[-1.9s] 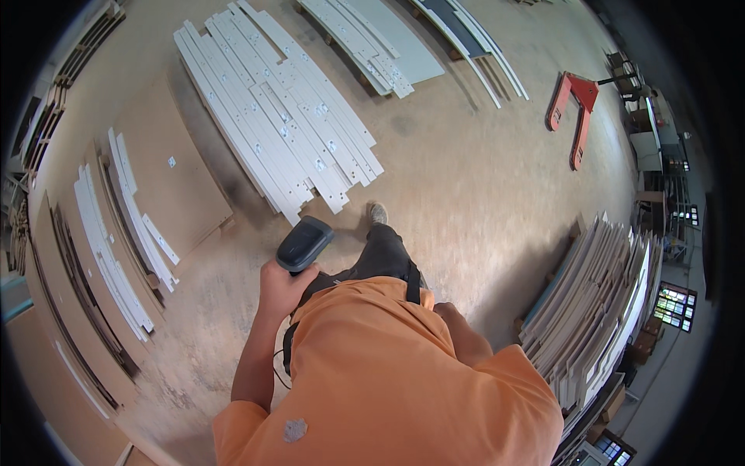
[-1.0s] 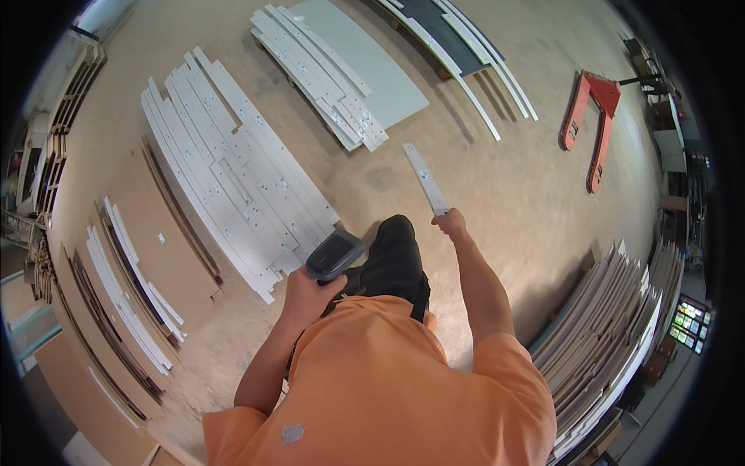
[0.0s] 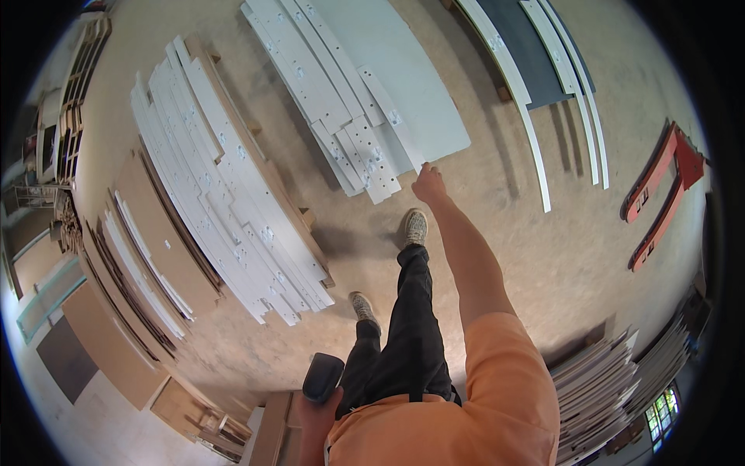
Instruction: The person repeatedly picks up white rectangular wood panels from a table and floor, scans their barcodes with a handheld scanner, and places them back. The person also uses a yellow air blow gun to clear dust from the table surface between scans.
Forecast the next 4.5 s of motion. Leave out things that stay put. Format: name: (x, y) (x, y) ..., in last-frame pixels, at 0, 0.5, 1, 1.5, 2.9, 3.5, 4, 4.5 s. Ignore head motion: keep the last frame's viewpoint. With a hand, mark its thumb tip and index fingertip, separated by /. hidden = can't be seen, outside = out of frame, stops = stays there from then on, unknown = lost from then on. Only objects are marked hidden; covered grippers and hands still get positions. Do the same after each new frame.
black handheld barcode scanner: (322, 377) (315, 381) (353, 424) outside outside outside outside outside
left hand: (339, 391)/(333, 387) (325, 397)/(318, 383) (347, 435)/(343, 424) outside outside outside outside outside
right hand: (416, 183)/(425, 170) (385, 319)/(388, 302) outside outside outside outside outside outside

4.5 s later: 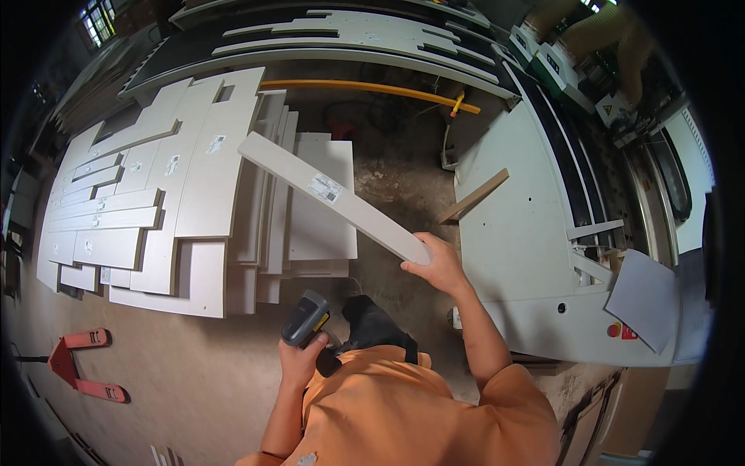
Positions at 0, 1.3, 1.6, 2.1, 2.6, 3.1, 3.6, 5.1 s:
black handheld barcode scanner: (306, 320) (445, 118) (398, 93) (350, 106) (452, 111) (449, 115) (440, 134) (443, 124)
narrow white labeled wood panel: (334, 196) (337, 103) (252, 94) (208, 106) stops
left hand: (320, 334)/(314, 320) (453, 133)/(445, 132) (414, 103)/(406, 102) (368, 108)/(356, 110) (441, 118)/(437, 117) (442, 124)/(440, 127) (425, 132)/(424, 137) (430, 122)/(433, 127)
right hand: (405, 264)/(413, 238) (403, 156)/(396, 136) (304, 121)/(291, 105) (360, 147)/(356, 148) (417, 103)/(406, 94) (414, 86)/(408, 78) (409, 90)/(407, 89) (402, 89)/(395, 84)

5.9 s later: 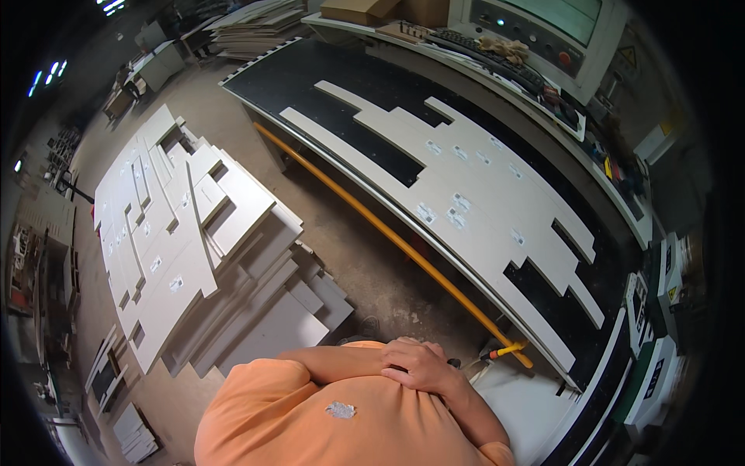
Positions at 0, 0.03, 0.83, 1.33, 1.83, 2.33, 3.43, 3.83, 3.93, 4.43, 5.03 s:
black handheld barcode scanner: (453, 363) (453, 364) (433, 348) (455, 314) (485, 177) (519, 147) (525, 167) (528, 168) (529, 167) (520, 163) (514, 155)
yellow air blow gun: (508, 349) (508, 349) (508, 349) (533, 371) (517, 349) (512, 334) (520, 223) (504, 233) (507, 235) (537, 245) (541, 424)
left hand: (420, 362)/(412, 365) (419, 362)/(411, 364) (422, 359)/(419, 342) (444, 328)/(443, 315) (492, 187)/(486, 192) (526, 151)/(515, 157) (530, 171)/(523, 175) (533, 170)/(523, 176) (533, 170)/(524, 176) (525, 165)/(522, 170) (521, 158)/(516, 166)
right hand: (379, 370)/(383, 362) (386, 370)/(390, 363) (485, 364)/(500, 367) (516, 371)/(512, 370) (486, 397)/(484, 386) (465, 374)/(470, 372) (501, 314)/(491, 304) (507, 306)/(496, 310) (508, 306)/(494, 312) (509, 307)/(491, 302) (510, 435)/(501, 423)

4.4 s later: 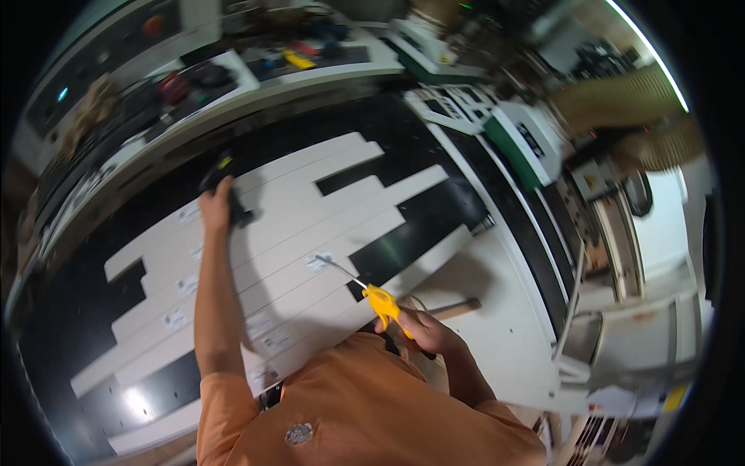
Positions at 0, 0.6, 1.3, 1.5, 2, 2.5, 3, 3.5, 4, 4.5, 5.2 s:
black handheld barcode scanner: (222, 181) (209, 181) (207, 179) (206, 178) (209, 178) (213, 181) (218, 180) stops
yellow air blow gun: (383, 305) (508, 315) (502, 322) (512, 348) (517, 306) (465, 252) (394, 269) (368, 305) (425, 229) (421, 224) (421, 223)
right hand: (403, 315)/(386, 329) (503, 315)/(486, 316) (501, 319)/(487, 316) (512, 339)/(500, 335) (513, 306)/(499, 303) (472, 262)/(450, 269) (406, 280)/(392, 297) (382, 314)/(376, 327) (422, 238)/(413, 253) (415, 229)/(414, 243) (415, 230)/(413, 244)

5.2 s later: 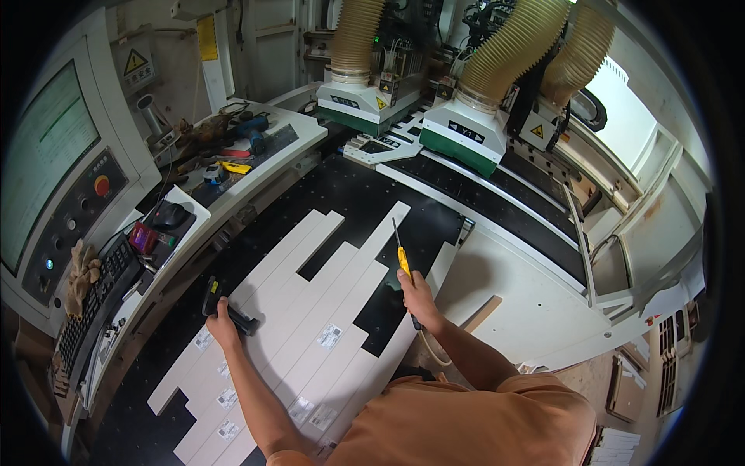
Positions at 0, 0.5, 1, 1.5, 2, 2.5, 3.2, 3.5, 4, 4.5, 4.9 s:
yellow air blow gun: (404, 262) (403, 262) (403, 262) (407, 252) (479, 179) (496, 157) (528, 155) (553, 122) (496, 117) (481, 118) (483, 123)
right hand: (401, 271)/(406, 283) (401, 271)/(406, 284) (400, 272)/(404, 285) (412, 258)/(407, 267) (478, 185)/(462, 200) (499, 163)/(482, 180) (534, 157)/(514, 169) (564, 114)/(544, 125) (500, 113)/(499, 139) (478, 125)/(479, 145) (479, 131)/(481, 150)

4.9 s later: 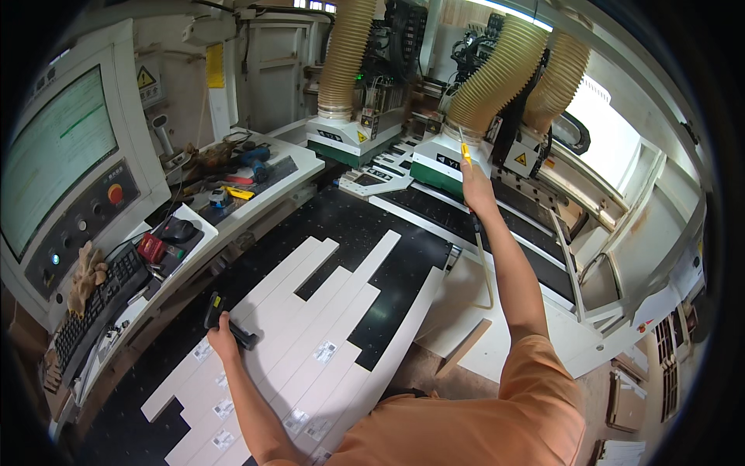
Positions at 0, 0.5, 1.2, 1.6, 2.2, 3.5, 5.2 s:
black handheld barcode scanner: (218, 315) (218, 315) (218, 314) (217, 315) (214, 317) (214, 357) (254, 415)
yellow air blow gun: (466, 154) (457, 197) (414, 263) (410, 321) (482, 293) hidden hidden
long white labeled wood panel: (226, 318) (226, 318) (226, 318) (226, 318) (226, 318) (226, 318) (245, 278)
left hand: (224, 312)/(229, 325) (222, 312)/(227, 327) (223, 312)/(228, 325) (222, 312)/(227, 324) (219, 313)/(224, 319) (221, 353)/(226, 355) (264, 408)/(265, 408)
right hand: (462, 162)/(465, 179) (456, 207)/(457, 225) (423, 266)/(416, 290) (412, 330)/(414, 339) (480, 295)/(467, 303) (312, 245)/(307, 238) (264, 273)/(257, 262)

